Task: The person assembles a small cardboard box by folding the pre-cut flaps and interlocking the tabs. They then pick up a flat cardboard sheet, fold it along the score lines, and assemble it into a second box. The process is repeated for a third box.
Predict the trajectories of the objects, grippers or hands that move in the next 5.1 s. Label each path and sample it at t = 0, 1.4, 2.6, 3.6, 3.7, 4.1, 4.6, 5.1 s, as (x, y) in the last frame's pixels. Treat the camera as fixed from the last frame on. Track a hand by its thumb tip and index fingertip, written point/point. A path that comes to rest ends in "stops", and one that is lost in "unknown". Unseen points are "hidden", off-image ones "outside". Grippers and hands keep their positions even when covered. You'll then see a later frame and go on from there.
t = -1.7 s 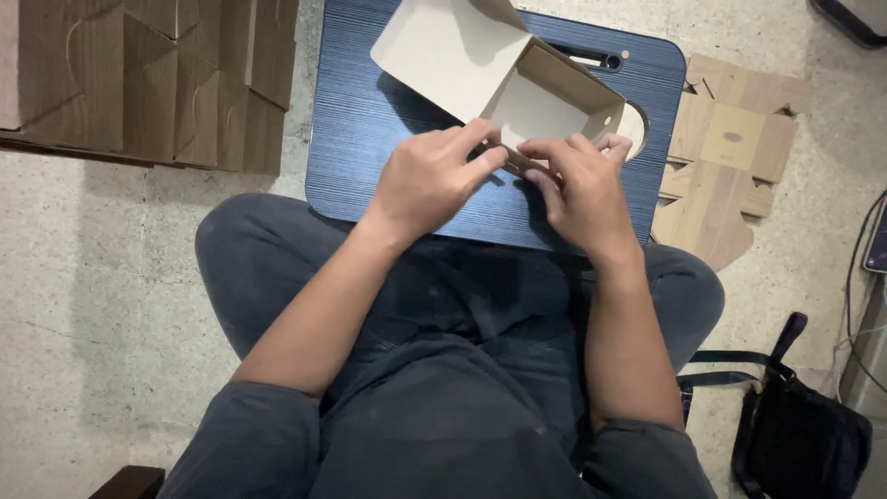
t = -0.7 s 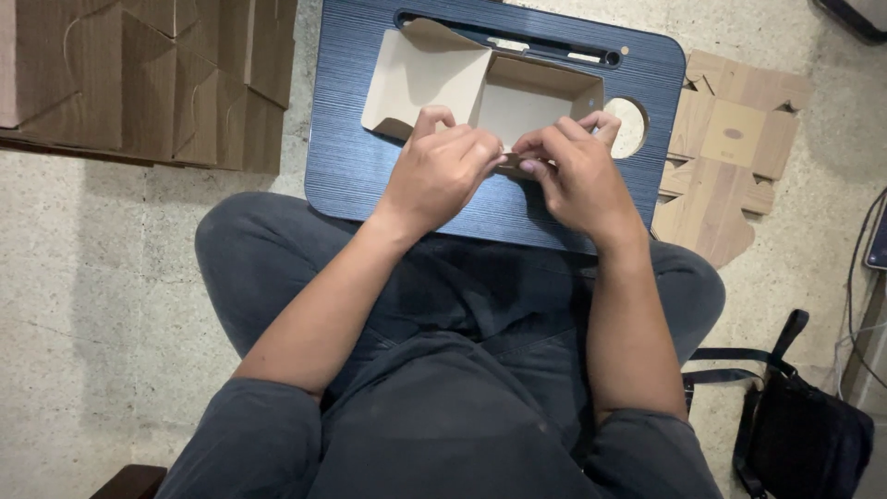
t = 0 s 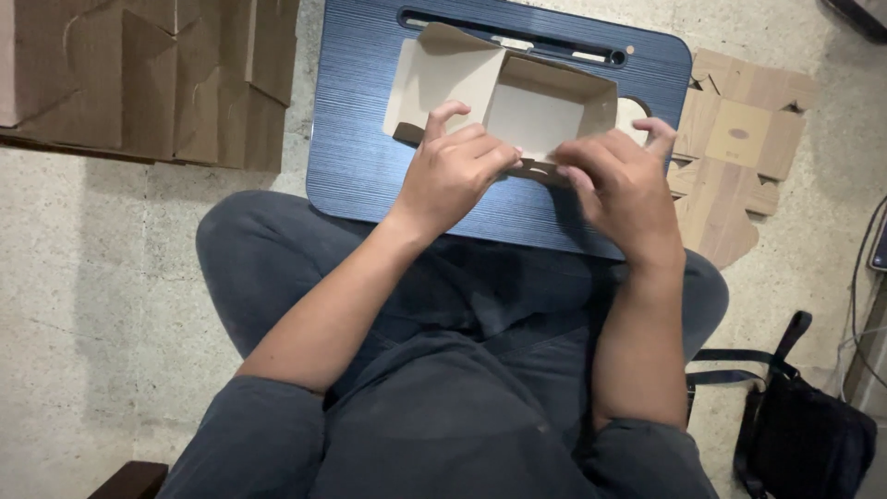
small wood-grain cardboard box: (524, 105) (502, 101) (494, 101) (493, 135) (491, 136) (508, 100) (517, 113) (491, 128)
left hand: (522, 155)/(513, 156) (503, 145)/(507, 147) (503, 158)/(497, 157) (438, 143)/(433, 119) (438, 135)/(430, 119) (450, 120)/(422, 22) (527, 180)/(509, 109) (480, 199)/(447, 68)
right hand: (563, 167)/(557, 155) (574, 155)/(572, 150) (533, 169)/(528, 172) (577, 151)/(538, 147) (560, 154)/(524, 155) (544, 150)/(545, 154) (552, 151)/(553, 150) (560, 182)/(570, 146)

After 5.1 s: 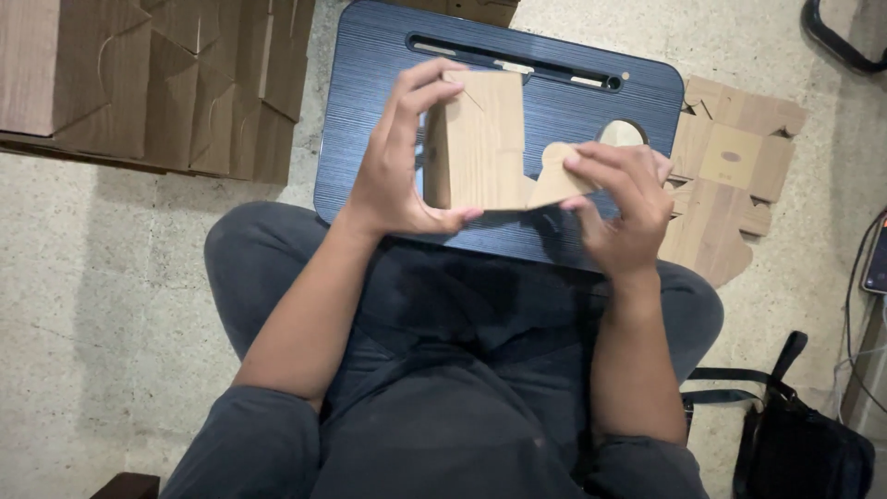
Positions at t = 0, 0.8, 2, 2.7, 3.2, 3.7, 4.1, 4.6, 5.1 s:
small wood-grain cardboard box: (496, 146) (491, 175) (498, 209) (529, 193) (535, 173) (518, 168) (525, 181) (519, 207) (546, 175)
left hand: (484, 212)/(456, 90) (479, 219)/(481, 113) (472, 236)/(514, 137) (513, 216)/(523, 127) (507, 187)/(511, 139) (498, 177)/(502, 149) (505, 195)/(518, 166) (506, 233)/(519, 140) (526, 235)/(498, 95)
right hand: (561, 197)/(570, 165) (558, 229)/(567, 193) (551, 240)/(539, 210) (557, 209)/(594, 202) (544, 198)/(582, 202) (516, 243)/(534, 209) (524, 217)/(534, 199) (591, 182)/(583, 172) (579, 168)/(567, 154)

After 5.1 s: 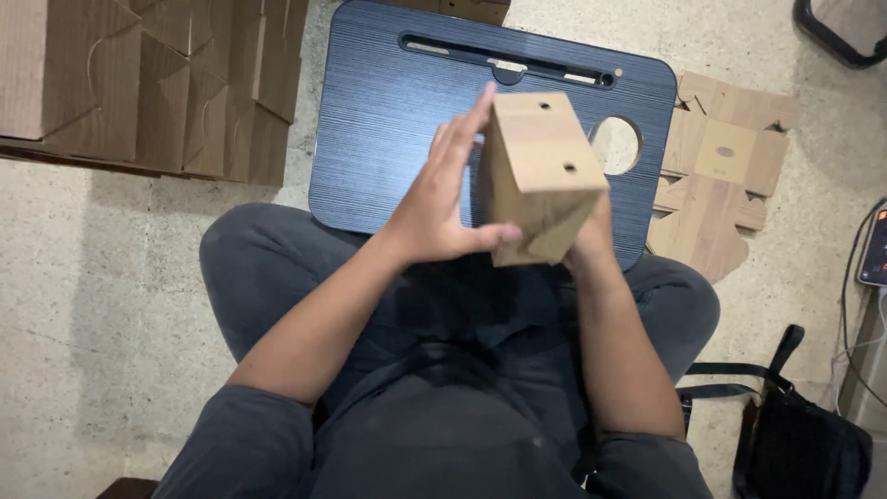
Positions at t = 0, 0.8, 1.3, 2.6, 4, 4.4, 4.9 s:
small wood-grain cardboard box: (541, 173) (523, 165) (524, 170) (518, 172) (523, 179) stops
left hand: (521, 233)/(491, 93) (487, 150)/(490, 100) (505, 196)/(502, 111) (504, 198)/(497, 130) (501, 182)/(487, 92) (497, 182)/(485, 93) (492, 180)/(487, 94)
right hand: (573, 165)/(561, 152) (554, 178)/(568, 117) (550, 191)/(562, 121) (525, 196)/(572, 126) (571, 188)/(574, 122) (569, 195)/(568, 123) (575, 197)/(570, 122)

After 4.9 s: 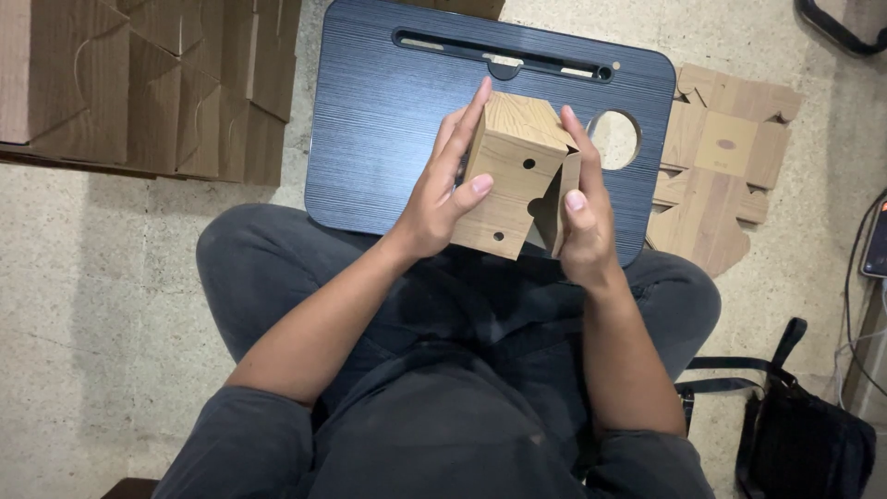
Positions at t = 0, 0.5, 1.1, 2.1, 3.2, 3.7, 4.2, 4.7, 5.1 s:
small wood-grain cardboard box: (516, 176) (518, 174) (514, 174) (528, 183) (529, 188) (520, 186) (528, 183) (517, 172) (482, 141)
left hand: (488, 176)/(482, 88) (500, 183)/(485, 90) (492, 172)/(477, 88) (505, 191)/(495, 108) (506, 182)/(499, 103) (497, 181)/(491, 103) (503, 188)/(496, 105) (490, 186)/(472, 85) (465, 190)/(422, 88)
right hand: (573, 192)/(567, 116) (555, 194)/(566, 117) (557, 186)/(569, 112) (567, 197)/(566, 120) (579, 187)/(578, 112) (563, 198)/(578, 114) (592, 188)/(593, 107) (582, 191)/(574, 111) (516, 234)/(527, 129)

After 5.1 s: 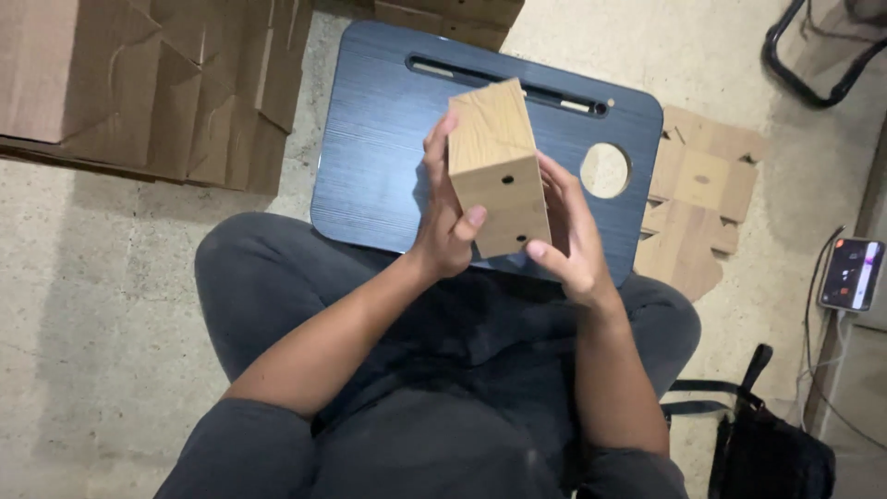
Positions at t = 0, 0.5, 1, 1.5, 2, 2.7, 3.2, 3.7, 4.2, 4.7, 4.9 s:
small wood-grain cardboard box: (499, 166) outside outside outside outside (558, 9) stops
flat die-cut cardboard sheet: (696, 194) (696, 194) (696, 194) (696, 194) (696, 194) (696, 194) (696, 194) (696, 194) (810, 178) (813, 191) (810, 186)
left hand: (480, 212)/(443, 115) (555, 199)/(565, 156) (569, 184)/(564, 144) (564, 187)/(563, 145) (562, 190)/(563, 149) (564, 191)/(565, 153) (567, 202)/(575, 164) (577, 207)/(578, 176) stops
right hand: (528, 256)/(540, 157) (667, 27)/outside (593, 16)/outside (576, 35)/outside (581, 37)/outside (603, 7)/outside (683, 144)/(690, 130) (671, 142)/(687, 119) (680, 148)/(700, 125) (712, 143)/(711, 133) (703, 142)/(714, 133)

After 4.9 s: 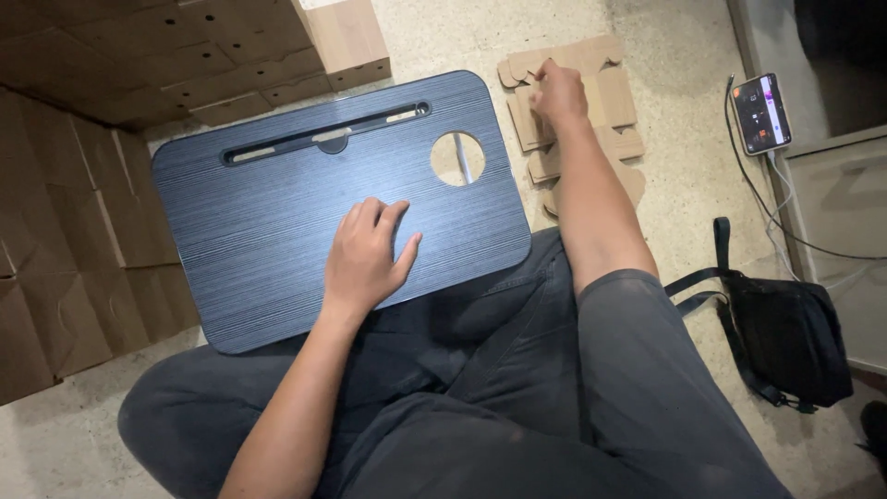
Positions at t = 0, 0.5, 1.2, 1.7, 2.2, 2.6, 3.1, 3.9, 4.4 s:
flat die-cut cardboard sheet: (590, 118) (575, 128) (421, 118) (283, 217) (272, 245) stops
left hand: (416, 235)/(403, 206) (394, 248)/(380, 225) (238, 217)/(223, 205) (299, 244)/(265, 211) (359, 268)/(340, 223) (356, 260)/(331, 223) (362, 243)/(333, 198) stops
right hand: (535, 94)/(539, 83) (593, 57)/(599, 65) (520, 142)/(515, 126) (403, 226)/(399, 209) (380, 234)/(369, 193) (358, 260)/(356, 211) (365, 288)/(370, 227) (363, 294)/(380, 225) (350, 266)/(362, 202)

